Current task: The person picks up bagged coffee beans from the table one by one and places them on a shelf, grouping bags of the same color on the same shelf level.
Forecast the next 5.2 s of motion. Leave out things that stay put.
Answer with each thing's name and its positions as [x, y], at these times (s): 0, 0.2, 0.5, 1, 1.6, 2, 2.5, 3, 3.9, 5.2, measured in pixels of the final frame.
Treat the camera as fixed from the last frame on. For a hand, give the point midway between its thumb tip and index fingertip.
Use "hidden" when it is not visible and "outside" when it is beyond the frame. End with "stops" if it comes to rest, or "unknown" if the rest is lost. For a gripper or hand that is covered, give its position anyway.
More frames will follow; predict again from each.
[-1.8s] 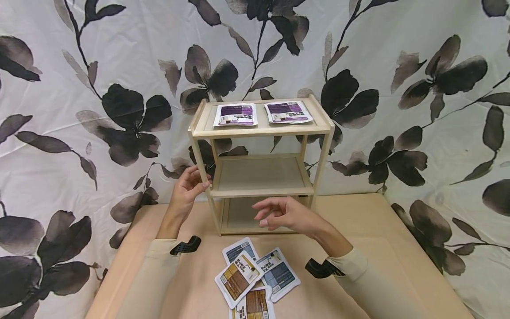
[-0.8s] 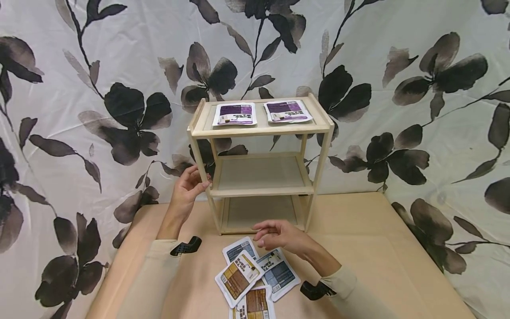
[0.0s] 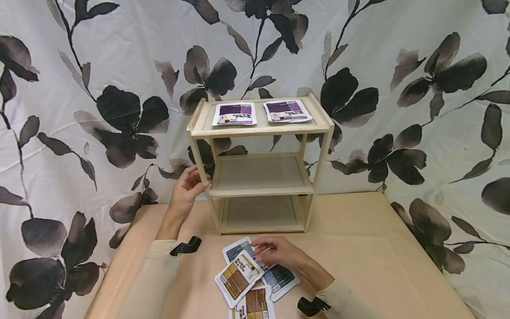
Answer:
brown and yellow coffee bag: [239, 278] [239, 278] [238, 279] [234, 283] [234, 278] [237, 270] [243, 267] [247, 267] [251, 262] [253, 267]
right hand: [260, 253] [259, 260] [260, 264] [257, 274] [244, 266] [246, 261] [252, 252] [257, 249] [268, 249] [257, 253]

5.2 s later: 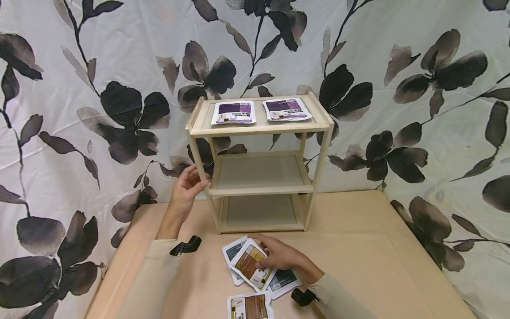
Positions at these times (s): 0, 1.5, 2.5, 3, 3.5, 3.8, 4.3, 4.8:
brown and yellow coffee bag: [253, 265] [263, 237] [270, 210] [270, 191] [272, 180] [271, 175] [269, 168] [272, 166]
right hand: [256, 251] [271, 229] [280, 201] [282, 185] [283, 174] [283, 169] [282, 162] [286, 159]

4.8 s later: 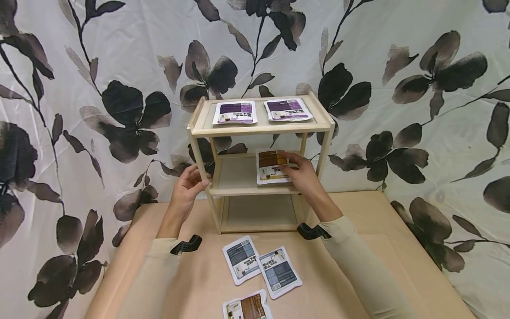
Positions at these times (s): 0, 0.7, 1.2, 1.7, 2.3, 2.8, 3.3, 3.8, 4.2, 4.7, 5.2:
right hand: [287, 159] [291, 163] [291, 166] [292, 170] [284, 183] [271, 202] [262, 227] [255, 250] [255, 271] [257, 302] [257, 310]

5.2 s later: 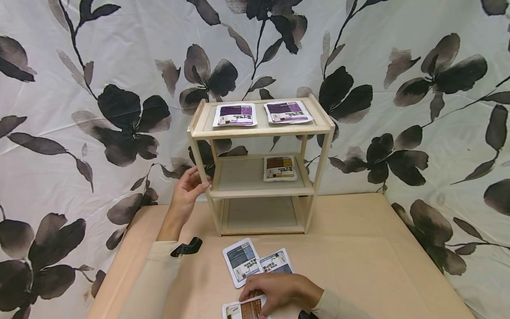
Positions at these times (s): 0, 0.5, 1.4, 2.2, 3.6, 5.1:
brown and yellow coffee bag: [245, 311] [240, 309] [252, 283] [246, 277] [240, 283] [246, 260]
right hand: [256, 313] [252, 301] [256, 259] [254, 264] [247, 272] [257, 248]

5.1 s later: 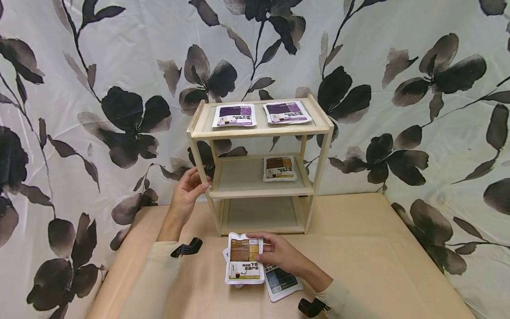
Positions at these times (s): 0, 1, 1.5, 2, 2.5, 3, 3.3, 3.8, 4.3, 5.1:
brown and yellow coffee bag: [245, 260] [252, 231] [251, 220] [250, 205] [248, 192] [246, 183] [245, 178] [244, 170] stops
right hand: [257, 248] [265, 221] [264, 210] [265, 195] [263, 182] [260, 172] [259, 168] [256, 160] stops

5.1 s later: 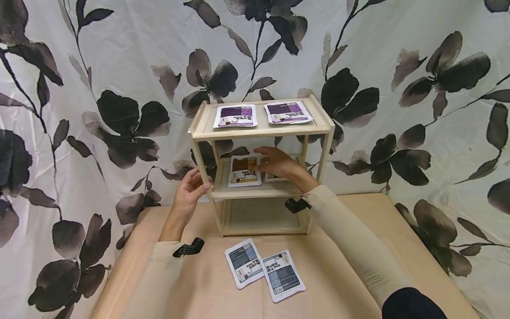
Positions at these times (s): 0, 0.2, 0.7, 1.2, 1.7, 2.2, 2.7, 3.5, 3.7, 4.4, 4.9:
blue coffee bag: [283, 276] [283, 276] [283, 276] [283, 276] [283, 276] [283, 276] [283, 276] [284, 275] [285, 277] [292, 281] [294, 281]
right hand: [260, 159] [261, 157] [259, 165] [256, 190] [260, 213] [265, 238] [270, 257] [278, 264] [280, 266] [292, 271] [299, 269]

